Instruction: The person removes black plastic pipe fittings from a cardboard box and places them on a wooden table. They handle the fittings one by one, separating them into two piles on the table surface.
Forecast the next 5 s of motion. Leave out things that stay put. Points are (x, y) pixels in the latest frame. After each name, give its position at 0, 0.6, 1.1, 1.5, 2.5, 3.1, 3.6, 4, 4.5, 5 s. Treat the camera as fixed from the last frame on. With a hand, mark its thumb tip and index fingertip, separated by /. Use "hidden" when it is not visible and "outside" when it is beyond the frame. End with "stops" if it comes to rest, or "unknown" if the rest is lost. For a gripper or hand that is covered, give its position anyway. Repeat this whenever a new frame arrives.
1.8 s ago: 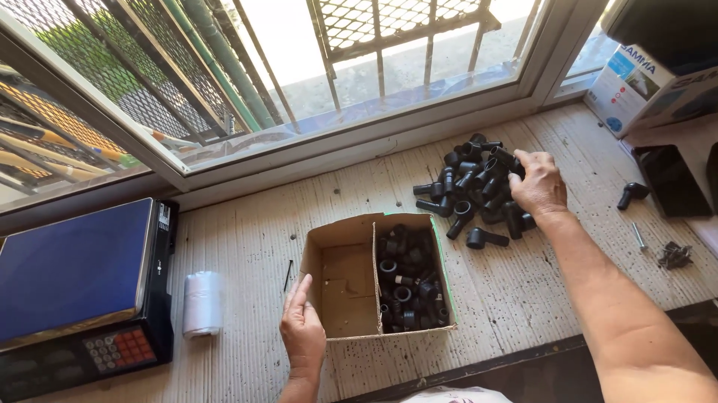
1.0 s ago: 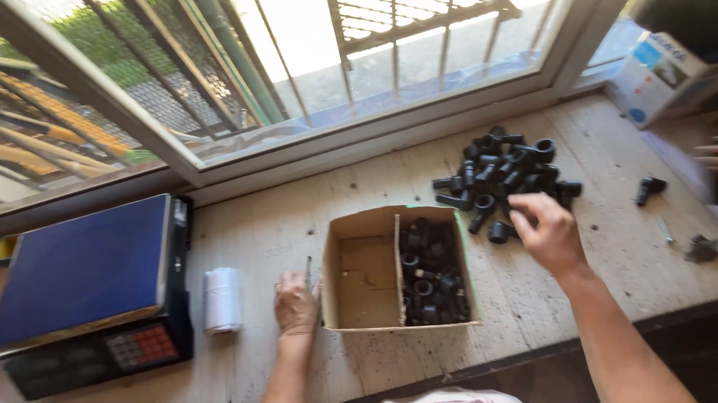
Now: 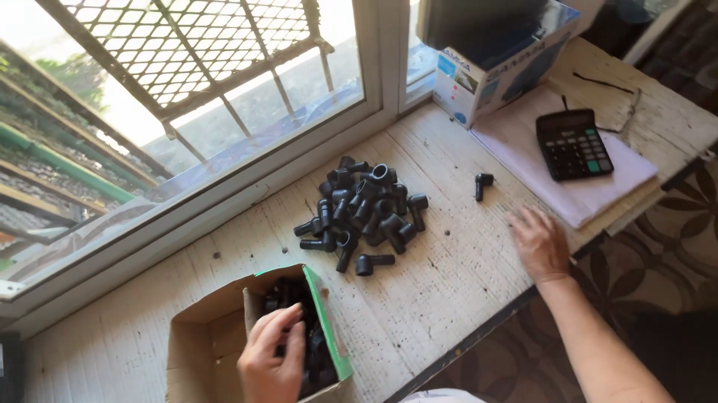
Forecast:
divided cardboard box: (256, 341) (256, 341) (256, 341) (256, 341) (256, 341) (256, 341) (241, 388) outside outside outside
black elbow pipe fitting: (482, 185) (479, 189) (304, 263) (228, 346) (179, 315) stops
black elbow pipe fitting: hidden hidden hidden hidden (188, 304) (208, 298) stops
left hand: (297, 324)/(297, 310) (176, 401)/(155, 388) (212, 393)/(160, 379) (199, 337)/(214, 319) (178, 314)/(172, 307) (183, 317)/(160, 312) outside outside outside outside/(162, 395)
right hand: (514, 228)/(507, 215) (471, 198)/(474, 175) (302, 283)/(292, 253) (246, 323)/(226, 303) (161, 309)/(177, 296) (177, 288)/(187, 273) (287, 295)/(277, 281) (159, 338)/(183, 342) outside (188, 314)/(182, 294)

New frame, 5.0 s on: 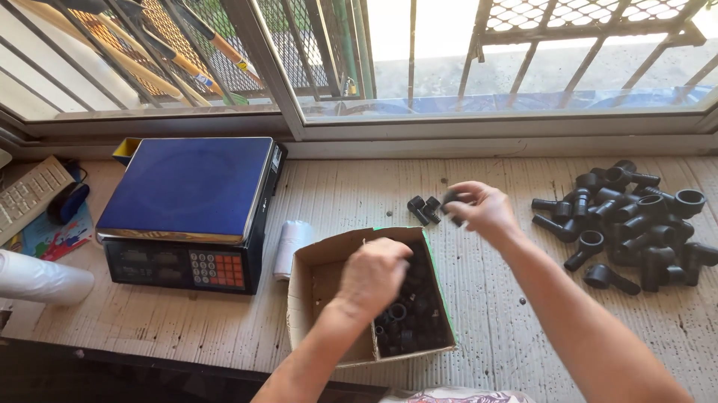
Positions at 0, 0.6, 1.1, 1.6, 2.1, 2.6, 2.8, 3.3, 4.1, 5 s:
divided cardboard box: (370, 297) (370, 297) (370, 297) (363, 311) (349, 311) (349, 307) (359, 300) stops
black elbow pipe fitting: hidden (415, 258) (432, 232) (462, 210) stops
left hand: (402, 261)/(408, 257) (417, 265)/(408, 255) (431, 238)/(429, 222) (345, 248)/(348, 249) (296, 250)/(296, 238) (303, 261)/(310, 248) stops
right hand: (448, 211)/(449, 192) (467, 195)/(464, 183) (433, 246)/(432, 220) (456, 217)/(469, 206) (410, 224)/(400, 219) (364, 257)/(356, 256) (376, 255)/(366, 253) (457, 241)/(459, 218) (376, 272)/(371, 266) (436, 236)/(440, 229)

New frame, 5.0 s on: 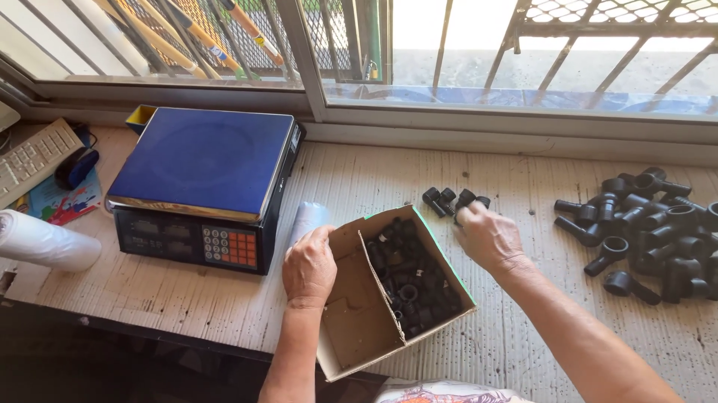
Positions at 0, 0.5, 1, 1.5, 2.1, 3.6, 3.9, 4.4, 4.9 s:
black elbow pipe fitting: hidden hidden hidden hidden hidden (465, 222) (489, 218) (499, 214) (499, 214)
right hand: (458, 229)/(463, 223) (388, 237)/(388, 239) (391, 243)/(394, 242) (473, 206)/(474, 200) (491, 209)/(488, 200) (467, 236)/(463, 212) (486, 230)/(489, 209) (412, 310)/(404, 293) (415, 302)/(411, 282)

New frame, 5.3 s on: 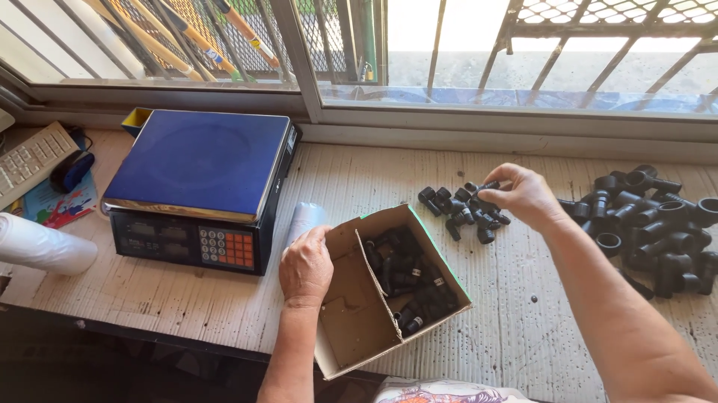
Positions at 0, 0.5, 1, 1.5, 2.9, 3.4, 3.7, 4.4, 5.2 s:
divided cardboard box: (379, 289) (380, 290) (377, 288) (378, 290) (379, 290) (378, 289) (378, 289) (390, 285) (394, 283)
black elbow pipe fitting: hidden hidden hidden hidden hidden (374, 252) (444, 179) hidden hidden
left hand: (319, 242)/(330, 233) (319, 242)/(330, 233) (319, 242)/(330, 232) (319, 242)/(330, 232) (318, 242)/(330, 232) (318, 241)/(330, 232) (319, 241)/(330, 231) (333, 233)/(346, 226) (338, 233)/(350, 224)
right hand: (484, 200)/(486, 186) (482, 181)/(488, 173) (489, 191)/(496, 193) (395, 260)/(388, 256) (463, 194)/(459, 192) (378, 270)/(371, 241) (437, 199)/(443, 163) (431, 202)/(425, 200) (486, 186)/(492, 174)

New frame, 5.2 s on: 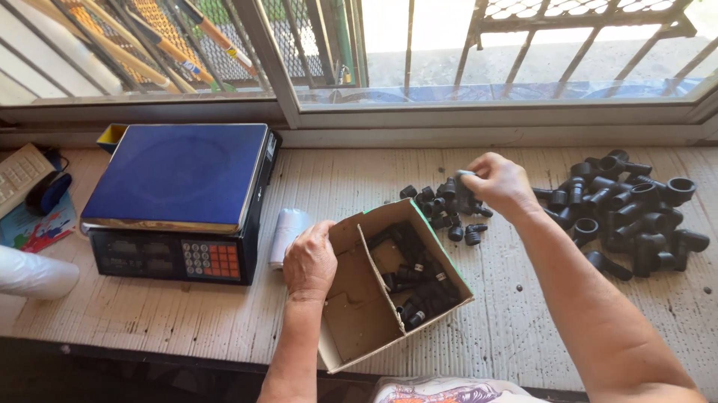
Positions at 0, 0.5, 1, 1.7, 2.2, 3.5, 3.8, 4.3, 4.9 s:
black elbow pipe fitting: hidden hidden hidden hidden hidden hidden (396, 259) (476, 191) (629, 186)
right hand: (464, 180)/(469, 169) (465, 187)/(476, 177) (405, 275)/(401, 272) (463, 212)/(473, 210) (416, 287)/(412, 283) (394, 277)/(394, 272) (393, 278)/(391, 269) (489, 188)/(487, 183) (631, 181)/(635, 181)

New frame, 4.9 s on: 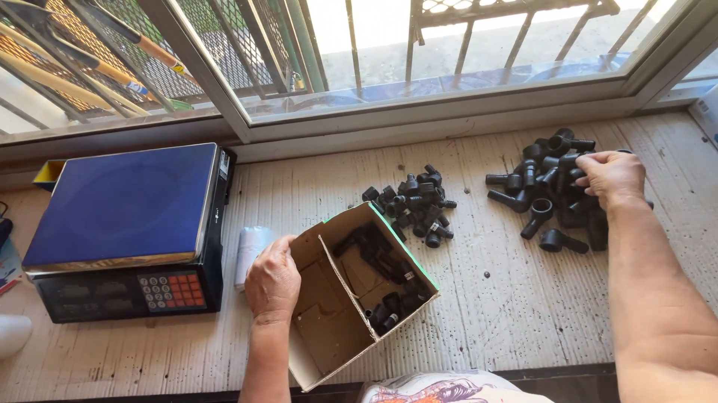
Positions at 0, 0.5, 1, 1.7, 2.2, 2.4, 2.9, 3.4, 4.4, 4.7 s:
black elbow pipe fitting: hidden (577, 161) (429, 179) hidden hidden hidden hidden hidden hidden hidden
black elbow pipe fitting: hidden hidden hidden hidden hidden (362, 229) (422, 185) hidden hidden hidden
black plastic pipe fitting: hidden hidden hidden hidden hidden hidden hidden hidden (410, 153) (420, 168)
right hand: (576, 161)/(579, 160) (572, 168)/(577, 142) (437, 185)/(436, 168) (357, 245)/(354, 240) (360, 252)/(356, 250) (366, 226)/(371, 213) (421, 166)/(421, 167) (358, 249)/(355, 241) (411, 180)/(415, 162) (424, 178)/(427, 169)

